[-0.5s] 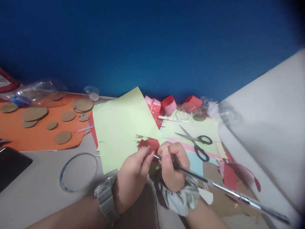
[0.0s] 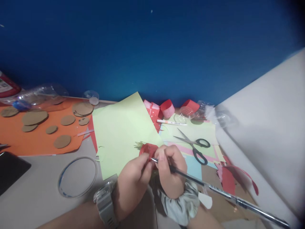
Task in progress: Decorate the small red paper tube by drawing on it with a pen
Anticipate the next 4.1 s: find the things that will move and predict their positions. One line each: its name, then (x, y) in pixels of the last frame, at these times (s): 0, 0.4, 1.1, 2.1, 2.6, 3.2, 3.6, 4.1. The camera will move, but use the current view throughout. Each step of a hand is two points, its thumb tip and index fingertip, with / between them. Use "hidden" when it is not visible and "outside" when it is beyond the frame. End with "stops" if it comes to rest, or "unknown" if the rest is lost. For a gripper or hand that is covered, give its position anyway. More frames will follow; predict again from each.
black pen: (212, 188) (210, 174) (203, 165) (203, 164) (203, 165) (205, 169) (203, 166) (219, 186)
right hand: (160, 152)/(162, 164) (157, 149)/(162, 160) (157, 146)/(161, 158) (157, 145)/(161, 157) (154, 149)/(159, 159) (154, 151)/(158, 161) (152, 151)/(158, 161) (163, 152)/(166, 163)

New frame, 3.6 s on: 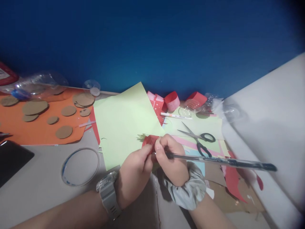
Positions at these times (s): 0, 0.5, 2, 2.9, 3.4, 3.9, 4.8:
black pen: (211, 160) (228, 181) (213, 161) (214, 163) (213, 160) (221, 168) (209, 157)
left hand: (152, 152)/(157, 158) (154, 153)/(155, 160) (153, 154)/(158, 156) (152, 154)/(157, 159) (152, 153)/(157, 157) (156, 157)/(157, 155) (152, 153)/(156, 156)
right hand: (155, 144)/(162, 154) (167, 145)/(170, 156) (162, 139)/(162, 151) (158, 142)/(160, 153) (160, 141)/(162, 153) (169, 139)/(167, 150) (161, 137)/(162, 149)

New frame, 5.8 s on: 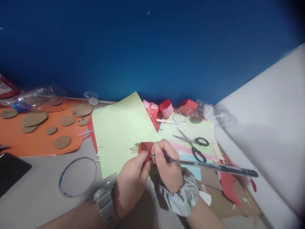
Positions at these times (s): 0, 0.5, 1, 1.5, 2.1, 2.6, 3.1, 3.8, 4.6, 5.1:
black pen: (202, 165) (203, 166) (202, 166) (202, 168) (201, 166) (218, 191) (208, 167) (203, 161) (204, 164) (205, 166)
right hand: (155, 147)/(156, 157) (152, 149)/(155, 160) (154, 148)/(157, 159) (153, 149)/(155, 160) (152, 149)/(156, 160) (166, 153)/(164, 163) (159, 146)/(159, 158) (156, 144)/(158, 157) (154, 148)/(156, 160) (155, 148)/(157, 159)

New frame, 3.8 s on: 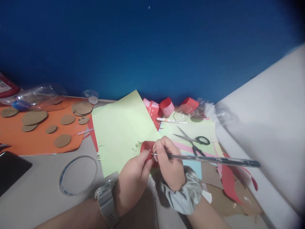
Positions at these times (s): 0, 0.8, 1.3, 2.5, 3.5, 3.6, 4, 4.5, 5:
black pen: (204, 159) (204, 162) (205, 164) (220, 190) (208, 171) (207, 170) (205, 163) (206, 166) (203, 164)
right hand: (157, 143)/(158, 155) (154, 146)/(156, 158) (156, 147)/(157, 157) (167, 151)/(164, 162) (157, 148)/(160, 158) (157, 148)/(160, 158) (155, 148)/(160, 159) (156, 146)/(159, 156) (154, 148)/(157, 159)

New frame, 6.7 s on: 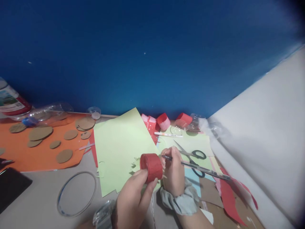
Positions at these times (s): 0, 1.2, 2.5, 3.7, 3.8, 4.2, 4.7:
small red paper tube: (152, 167) (146, 164) (146, 163) (146, 164) (146, 164) (148, 164) (148, 163)
black pen: (200, 169) (197, 179) (197, 178) (197, 186) (196, 186) (213, 208) (207, 214)
left hand: (154, 178)/(157, 177) (149, 175)/(152, 174) (149, 175)/(153, 174) (149, 174)/(154, 177) (148, 174)/(154, 177) (149, 174)/(150, 180) (147, 177)/(151, 172)
right hand: (173, 146)/(165, 157) (157, 155)/(157, 169) (152, 160)/(154, 173) (153, 163)/(154, 173) (153, 163)/(153, 173) (159, 168)/(159, 180) (161, 172)/(159, 183)

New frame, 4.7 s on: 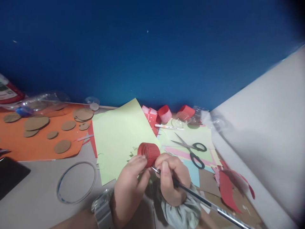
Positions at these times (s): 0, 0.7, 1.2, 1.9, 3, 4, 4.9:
black pen: (210, 205) (210, 196) (200, 172) (198, 170) (199, 173) (200, 179) (216, 193)
left hand: (147, 167)/(151, 163) (148, 167)/(150, 173) (149, 164)/(150, 171) (149, 164)/(150, 171) (148, 165)/(151, 170) (148, 164)/(152, 171) (155, 167)/(156, 164)
right hand: (162, 163)/(160, 174) (158, 159)/(158, 168) (156, 149)/(157, 162) (155, 150)/(156, 162) (153, 153)/(155, 164) (151, 157)/(154, 167) (172, 153)/(168, 163)

